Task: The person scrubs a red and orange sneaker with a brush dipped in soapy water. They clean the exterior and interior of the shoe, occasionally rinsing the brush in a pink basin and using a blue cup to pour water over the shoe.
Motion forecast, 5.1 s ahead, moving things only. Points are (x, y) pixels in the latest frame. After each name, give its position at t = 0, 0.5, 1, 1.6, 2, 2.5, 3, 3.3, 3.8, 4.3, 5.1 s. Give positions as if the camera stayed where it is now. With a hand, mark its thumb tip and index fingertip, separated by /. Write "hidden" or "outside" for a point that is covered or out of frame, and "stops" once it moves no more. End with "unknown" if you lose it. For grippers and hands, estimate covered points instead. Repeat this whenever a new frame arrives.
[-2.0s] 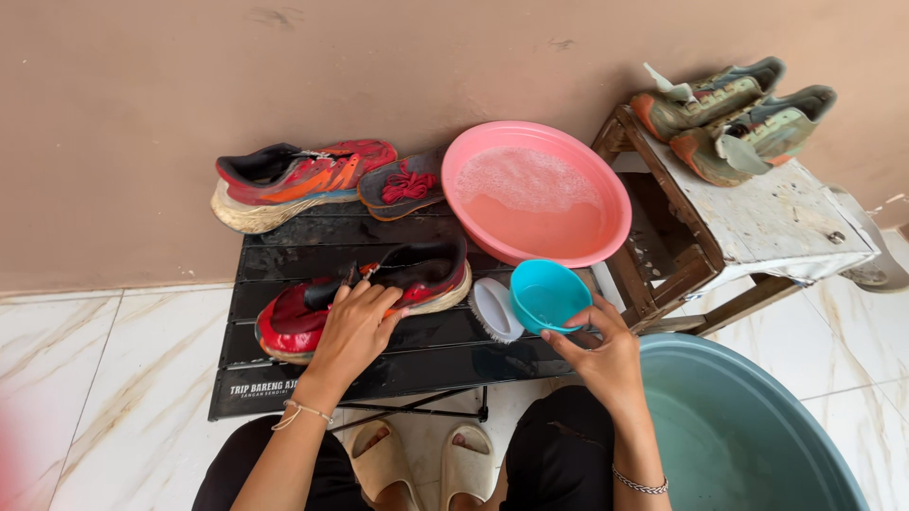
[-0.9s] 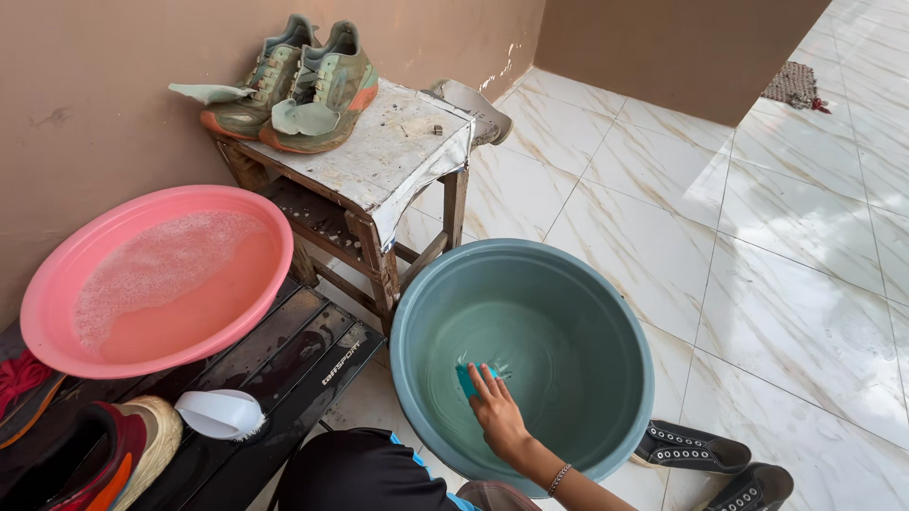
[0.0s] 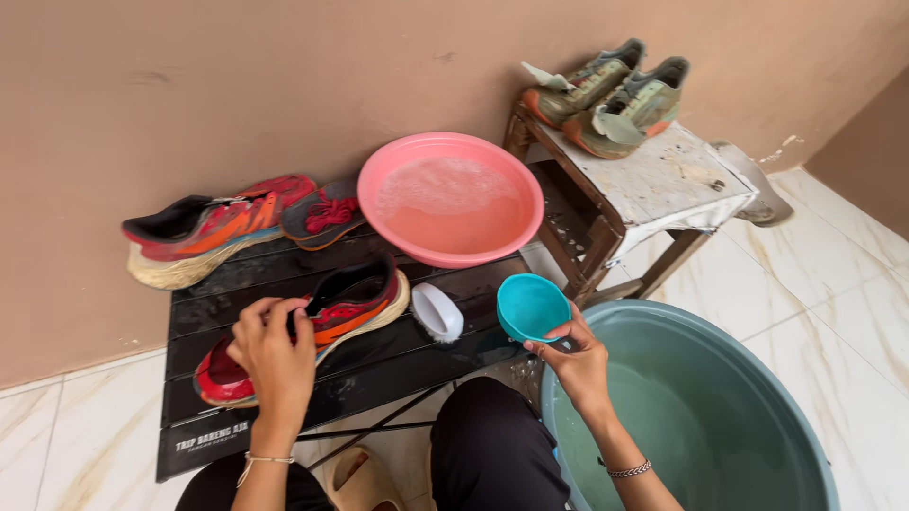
small blue cup: (533, 308) (576, 306) stops
white scrub brush: (436, 312) (436, 312) (528, 315) (551, 232) (439, 266) (460, 262) (483, 244) (487, 250) (560, 216) (552, 224) (502, 264)
red and orange sneaker: (310, 326) (386, 305) (406, 293) (392, 288) (369, 293) (392, 288) (406, 280) (409, 284) (425, 284) stops
left hand: (300, 316)/(301, 308) (404, 303)/(397, 306) (442, 297)/(432, 292) (433, 273)/(431, 278) (417, 266)/(434, 268) (426, 276)/(438, 265) (433, 281)/(447, 263) (437, 279)/(446, 261) (443, 290)/(461, 265) (453, 314)/(461, 293) (450, 274)/(459, 267)
right hand: (526, 343)/(548, 337) (557, 350)/(589, 330) (526, 298)/(527, 284) (551, 230)/(547, 217) (423, 263)/(447, 259) (443, 261)/(465, 260) (469, 237)/(491, 242) (475, 243)/(499, 247) (543, 213)/(569, 215) (536, 215)/(552, 218) (496, 234)/(509, 251)

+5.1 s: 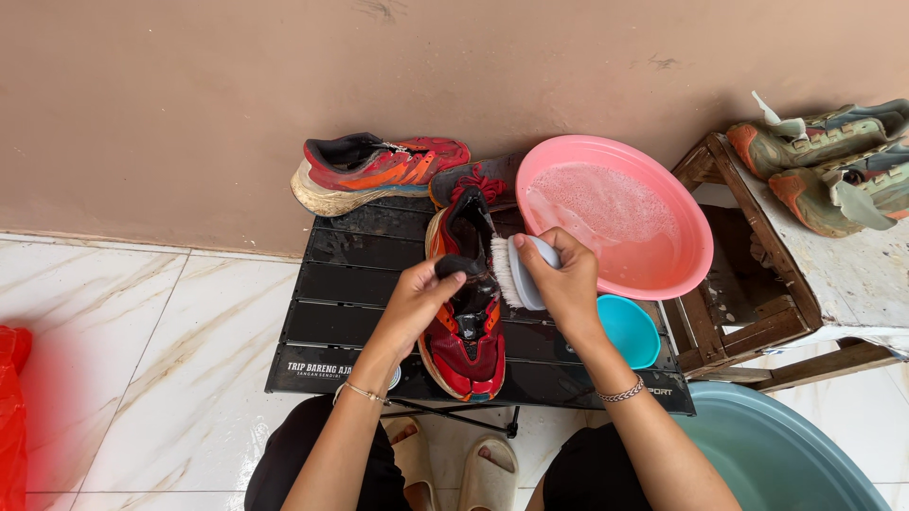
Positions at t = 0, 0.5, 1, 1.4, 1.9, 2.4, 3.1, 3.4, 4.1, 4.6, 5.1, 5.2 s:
white scrub brush: (524, 270) (481, 283) (474, 294) (488, 264) (466, 296) (484, 260) (475, 295) (516, 264) (480, 298) (488, 274) (494, 254) (475, 263)
left hand: (469, 276)/(479, 270) (453, 259)/(463, 266) (456, 257)/(469, 268) (456, 254)/(473, 278) (436, 247)/(472, 270) (437, 232)/(482, 262) (465, 251)/(479, 251) (438, 247)/(456, 248) (456, 259)/(466, 269) (469, 243)/(479, 248) (465, 239)/(486, 249) (455, 233)/(476, 241)
right hand: (520, 238)/(532, 256) (464, 279)/(485, 282) (455, 291)/(475, 295) (476, 258)/(492, 260) (451, 296)/(464, 297) (469, 254)/(481, 257) (455, 305)/(467, 302) (500, 263)/(515, 265) (460, 296)/(474, 301) (473, 266)/(484, 276) (478, 247)/(495, 251) (461, 257)/(478, 260)

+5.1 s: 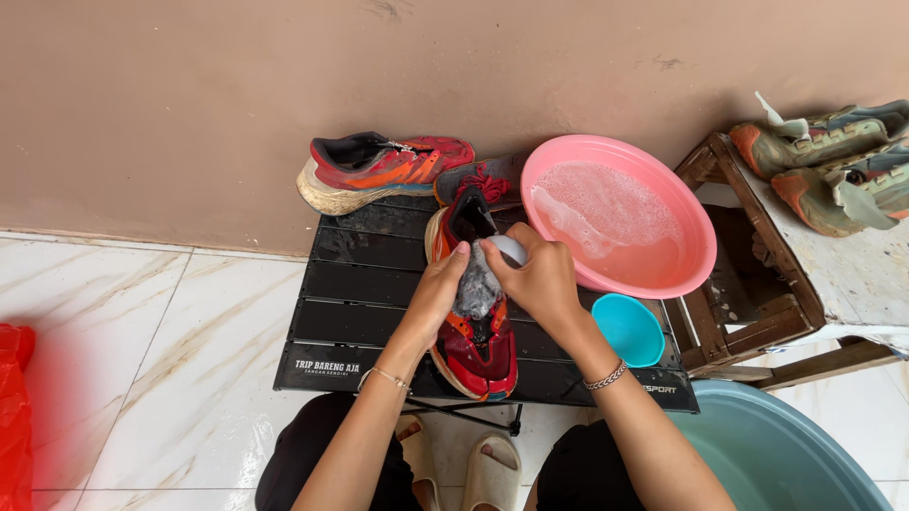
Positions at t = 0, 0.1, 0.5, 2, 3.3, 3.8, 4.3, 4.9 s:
white scrub brush: (503, 253) (485, 262) (540, 242) (491, 307) (588, 243) (587, 239) (496, 291) (473, 290)
red and orange sneaker: (472, 298) (470, 299) (474, 293) (475, 291) (482, 292) (473, 290) (436, 280) (435, 276)
left hand: (475, 238)/(494, 248) (465, 232)/(484, 240) (508, 291)/(475, 262) (479, 261)/(494, 242) (477, 299)/(477, 283) (487, 269)/(480, 258) (451, 303)/(431, 291) (445, 271)/(444, 262)
right hand: (487, 246)/(504, 250) (470, 256)/(487, 259) (527, 243)/(543, 247) (483, 314)/(490, 311) (578, 249)/(588, 238) (575, 233)/(581, 229) (480, 298)/(488, 292) (459, 303)/(469, 296)

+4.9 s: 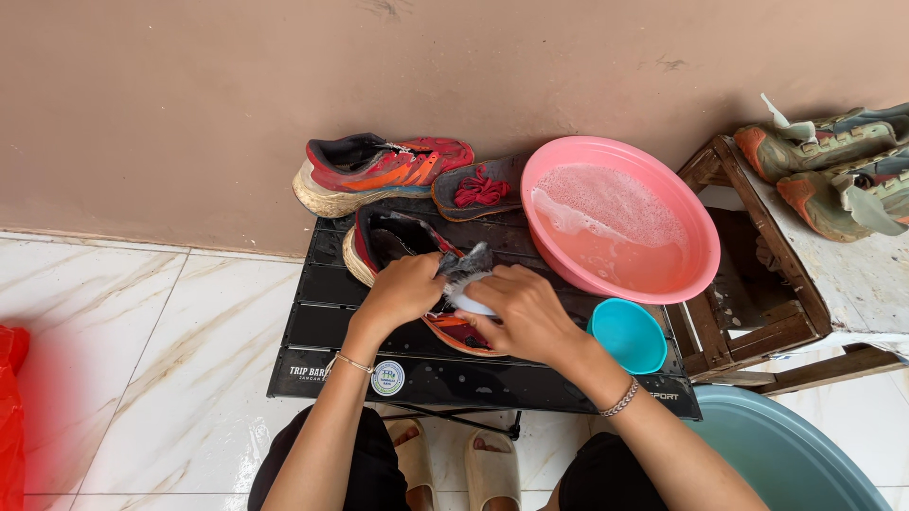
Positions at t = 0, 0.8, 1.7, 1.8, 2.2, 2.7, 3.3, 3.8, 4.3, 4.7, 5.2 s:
white scrub brush: (472, 298) (464, 309) (477, 284) (470, 289) (482, 266) (456, 279) (512, 258) (481, 258) (492, 253) (480, 265) (531, 283)
red and orange sneaker: (433, 282) (439, 286) (432, 281) (430, 281) (428, 279) (426, 280) (432, 287) (426, 290) (427, 292) (424, 291) (445, 303)
left hand: (443, 277)/(442, 268) (439, 266)/(440, 254) (444, 257)/(458, 250) (436, 255)/(449, 254) (442, 241)/(452, 249) (427, 223)/(451, 262) (451, 264)/(445, 245) (454, 295)/(451, 256) (448, 293)/(453, 240) (448, 291)/(450, 242) (466, 286)/(478, 262)
right hand: (458, 311)/(468, 305) (461, 321)/(453, 314) (464, 290)/(470, 281) (459, 295)/(466, 288) (468, 265)/(478, 263) (443, 280)/(448, 276) (498, 252)/(509, 254) (465, 253)/(481, 255) (479, 243)/(490, 245) (465, 262)/(479, 264) (516, 263)/(525, 267)

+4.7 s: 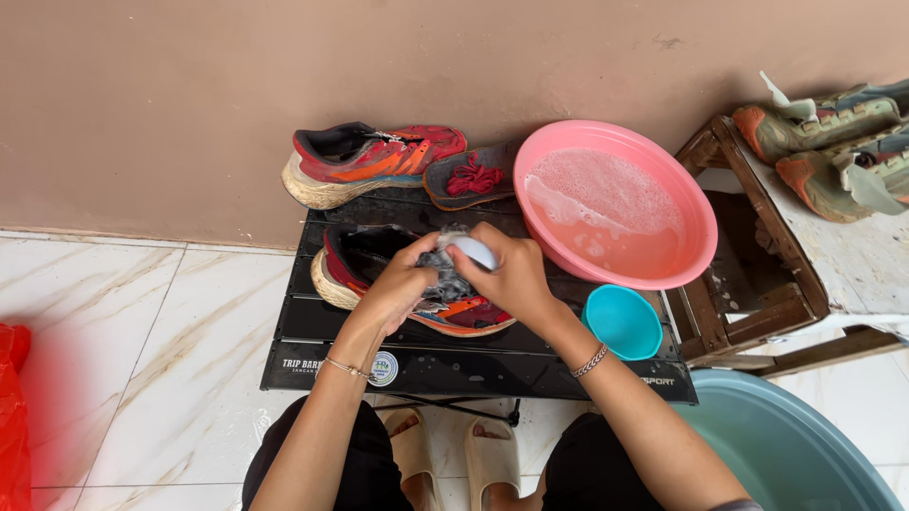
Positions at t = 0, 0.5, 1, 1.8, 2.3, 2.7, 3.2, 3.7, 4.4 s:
white scrub brush: (470, 254) (522, 271) (481, 299) (477, 278) (495, 319) (490, 318) (458, 305) (466, 281) (477, 261)
red and orange sneaker: (415, 281) (436, 293) stops
left hand: (439, 281)/(441, 231) (457, 276)/(469, 251) (440, 286)/(444, 265) (439, 286)/(448, 256) (441, 284)/(447, 269) (457, 262)/(466, 257) (457, 259)/(457, 255) (440, 295)/(461, 258) (446, 302)/(467, 255)
right hand: (454, 251)/(469, 253) (507, 251)/(517, 254) (471, 309)/(480, 298) (465, 269)/(474, 266) (462, 311)/(466, 307) (469, 323)/(464, 311) (442, 311)/(446, 300) (455, 281)/(460, 282) (461, 255)/(469, 257)

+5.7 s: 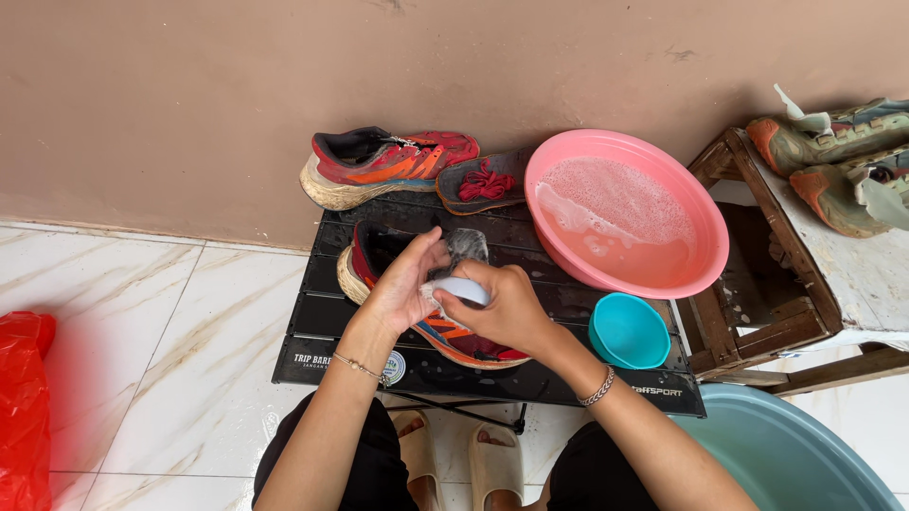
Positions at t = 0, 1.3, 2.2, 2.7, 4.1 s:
white scrub brush: (457, 294) (492, 286) (498, 306) (516, 321) (485, 274)
red and orange sneaker: (436, 295) (454, 306) stops
left hand: (437, 232)/(458, 245) (463, 285)/(455, 273) (470, 303)/(467, 277) (467, 288)/(463, 274) (459, 238)/(473, 271)
right hand: (442, 296)/(456, 297) (474, 276)/(484, 275) (475, 280)/(489, 279) (486, 296)/(494, 301) (471, 272)/(484, 270)

